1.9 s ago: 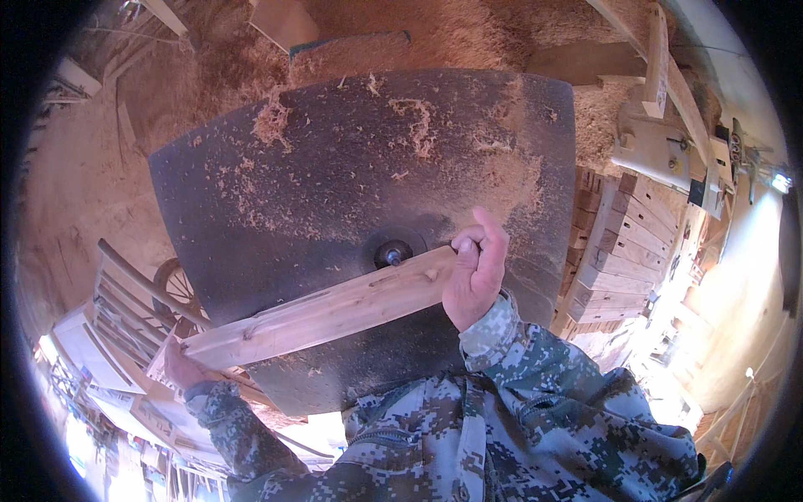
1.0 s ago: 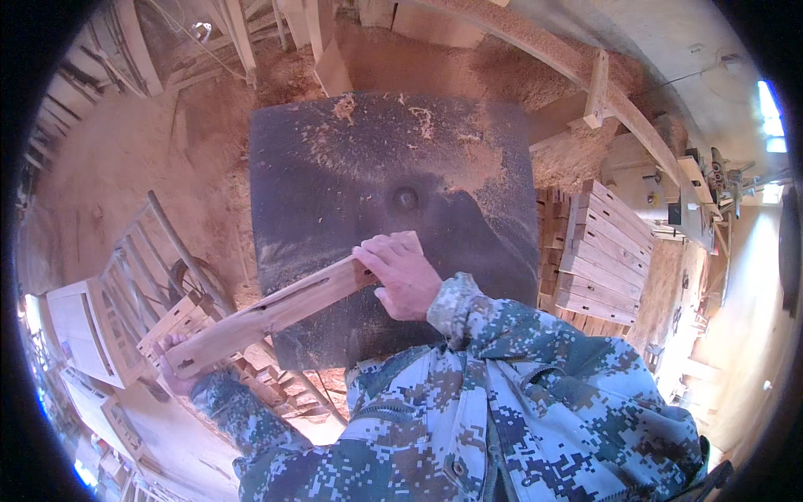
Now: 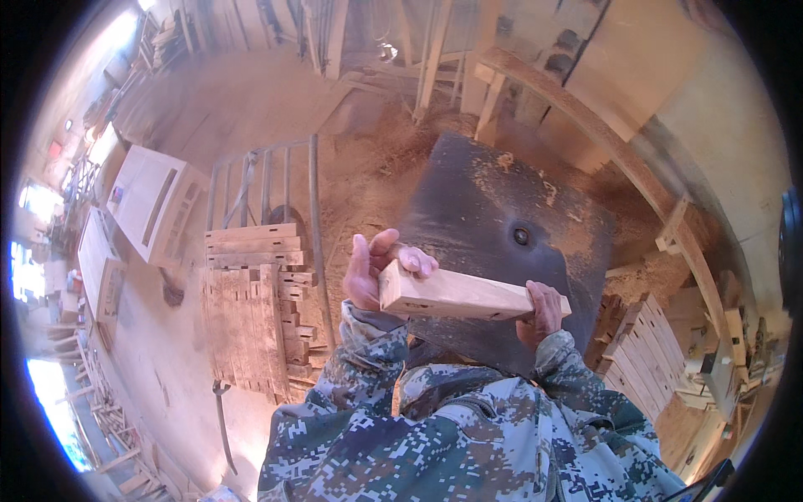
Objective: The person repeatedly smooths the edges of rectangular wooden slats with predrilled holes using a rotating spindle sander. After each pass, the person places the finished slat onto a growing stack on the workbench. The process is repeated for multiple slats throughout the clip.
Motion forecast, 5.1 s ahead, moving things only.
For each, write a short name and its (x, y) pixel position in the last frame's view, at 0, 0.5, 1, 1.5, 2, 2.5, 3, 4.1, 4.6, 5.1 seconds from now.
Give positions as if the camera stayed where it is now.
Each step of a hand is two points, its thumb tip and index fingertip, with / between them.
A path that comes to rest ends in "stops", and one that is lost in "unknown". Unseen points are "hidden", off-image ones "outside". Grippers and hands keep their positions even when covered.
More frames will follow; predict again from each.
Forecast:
wooden slat with slotted holes: (467, 296) (534, 327) (530, 310) (513, 312) (526, 310) (526, 311) (516, 313) (525, 311) (516, 307) (512, 308)
left hand: (356, 240)/(393, 230) (512, 274)/(540, 261) (522, 310)/(519, 292) (522, 305)/(528, 296) (539, 291)/(534, 289) (538, 290)/(532, 290) (531, 287)/(523, 288) (539, 286)/(535, 284) (531, 281)/(525, 280) (524, 282)/(519, 282)
right hand: (522, 311)/(531, 287) (530, 388)/(538, 356) (524, 385)/(531, 363) (518, 365)/(537, 350) (529, 364)/(550, 348) (526, 367)/(548, 351) (521, 366)/(540, 348) (527, 359)/(546, 338) (525, 355)/(539, 333) (527, 356)/(536, 332)

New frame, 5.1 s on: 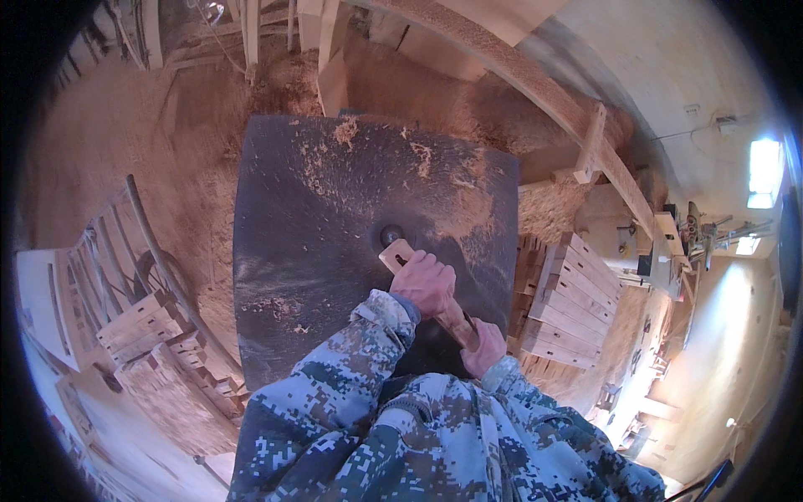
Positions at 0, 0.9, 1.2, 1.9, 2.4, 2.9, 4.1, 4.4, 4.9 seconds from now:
wooden slat with slotted holes: (439, 301) (487, 338) (504, 356) (536, 361) (528, 341) (559, 370) stops
wooden slat with slotted holes: (197, 393) hidden hidden hidden hidden hidden (213, 355) (200, 364) (191, 442)
left hand: (449, 280)/(442, 283) (357, 340)/(361, 310) (356, 369)/(352, 338) (393, 319)/(395, 293) (360, 335)/(359, 309) (300, 353)/(296, 339) (259, 406)/(258, 412) (263, 409)/(246, 413) (298, 451)/(289, 422)
right hand: (469, 347)/(473, 319) (475, 349)/(488, 337) (456, 334)/(456, 315) (520, 337)/(513, 332) (503, 327)/(501, 324) (441, 353)/(440, 345) (465, 406)/(465, 389) (447, 421)/(446, 403) (324, 441)/(322, 418)

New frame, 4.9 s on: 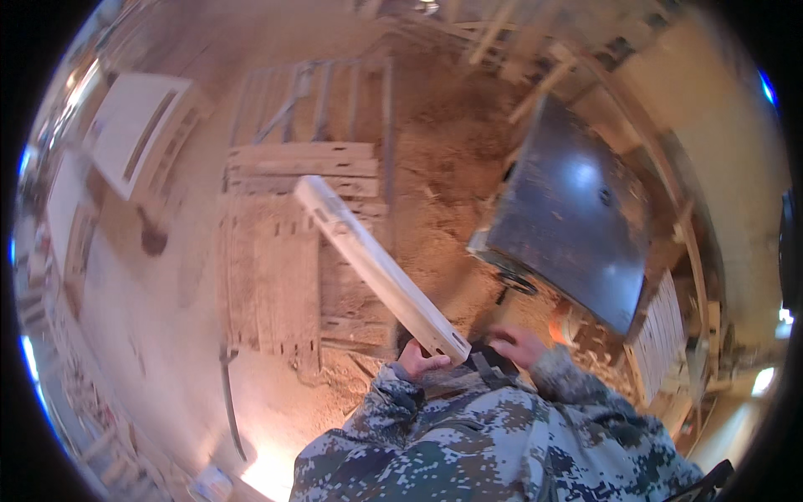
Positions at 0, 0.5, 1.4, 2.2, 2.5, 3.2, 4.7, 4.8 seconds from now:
wooden slat with slotted holes: (380, 272) (515, 213) (631, 269) (600, 297) (598, 304) (597, 280) stops
left hand: (446, 362)/(443, 332) (492, 350)/(495, 322) (429, 385)/(417, 370) (487, 347)/(481, 330) (577, 309)/(584, 300) (612, 270)/(603, 269) (615, 263)/(608, 262) (614, 264)/(607, 262)
right hand: (493, 347)/(490, 331) (512, 297)/(544, 250) (620, 294)/(631, 276) (594, 328)/(604, 305) (595, 335)/(610, 311) (594, 328)/(609, 303) stops

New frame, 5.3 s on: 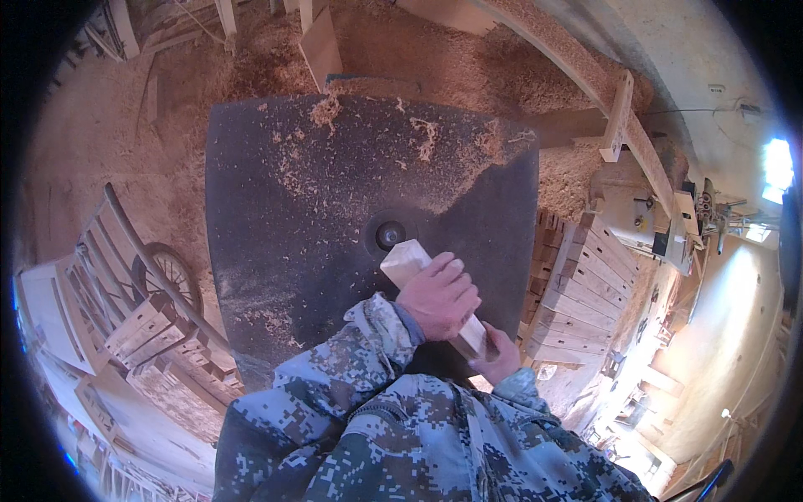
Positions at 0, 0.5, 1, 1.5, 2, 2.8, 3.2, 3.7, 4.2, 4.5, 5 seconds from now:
wooden slat with slotted holes: (449, 309) (462, 294) (444, 313) (463, 292) (446, 309) (454, 326) (447, 329) (436, 302) (358, 257) (273, 261) (334, 302)
left hand: (469, 306)/(467, 297) (477, 282)/(466, 281) (458, 301)/(452, 296) (479, 281)/(470, 279) (454, 297)/(451, 293) (361, 262)/(347, 236) (353, 252)/(339, 223) (305, 218)/(280, 188) (176, 186)/(158, 177) (136, 232)/(124, 227) (188, 259)/(162, 250)
right hand: (470, 362)/(486, 324) (476, 347)/(495, 316) (468, 358)/(481, 324) (479, 345)/(498, 311) (471, 353)/(483, 320) (517, 359)/(520, 357) (508, 368)/(508, 368) (521, 334)/(522, 321) (469, 275)/(485, 248) (380, 254)/(395, 216) (454, 315)/(456, 307)

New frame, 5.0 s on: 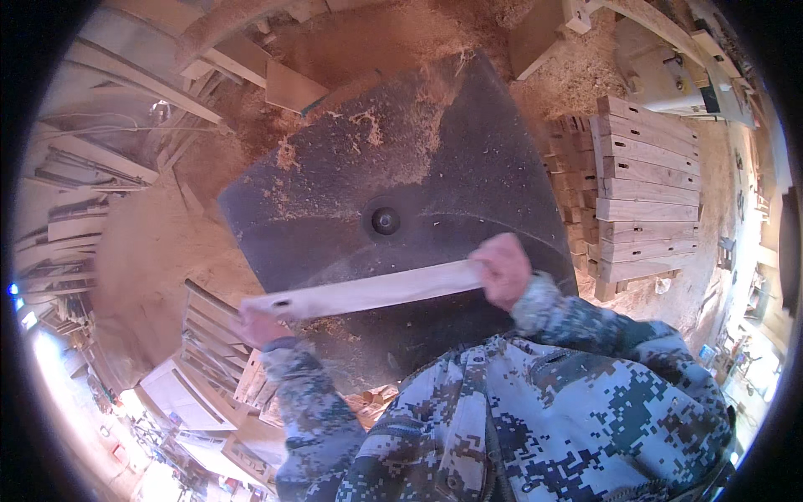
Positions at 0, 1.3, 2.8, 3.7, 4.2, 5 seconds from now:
wooden slat with slotted holes: (374, 292) (466, 275) (448, 259) (435, 252) (388, 256) (341, 286)
left hand: (260, 304)/(241, 306) (347, 250)/(321, 240) (328, 237)/(298, 250) (295, 244)/(270, 256) (243, 268)/(231, 281) (251, 315)/(229, 321)
right hand: (481, 267)/(478, 259) (583, 276)/(581, 271) (571, 237)/(569, 231) (564, 219)/(565, 205) (501, 203)/(493, 180) (420, 216)/(396, 174)

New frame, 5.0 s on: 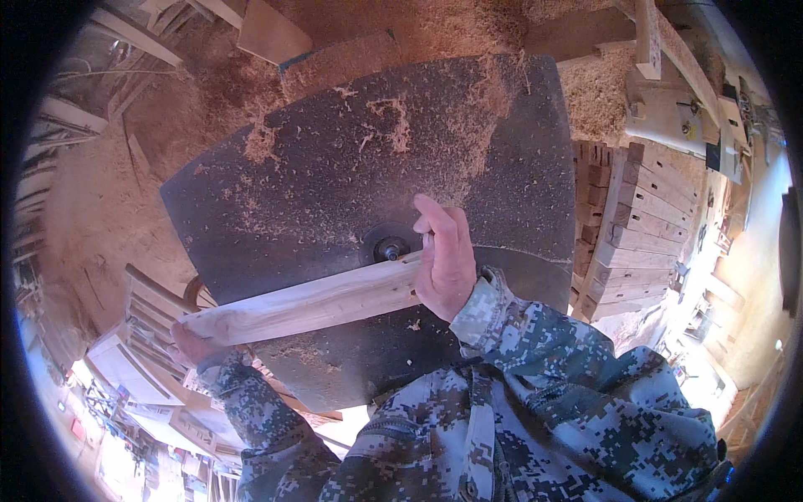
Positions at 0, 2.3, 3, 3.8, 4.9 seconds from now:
wooden slat with slotted holes: (316, 305) (461, 297) (458, 294) (405, 283) (340, 295)
left hand: (203, 318)/(177, 322) (311, 271)/(297, 261) (309, 262)/(294, 251) (208, 267)/(200, 259) (158, 292)/(170, 281)
right hand: (432, 248)/(420, 197) (581, 278)/(577, 277) (584, 288)/(579, 281) (552, 261)/(552, 245) (466, 263)/(468, 234)

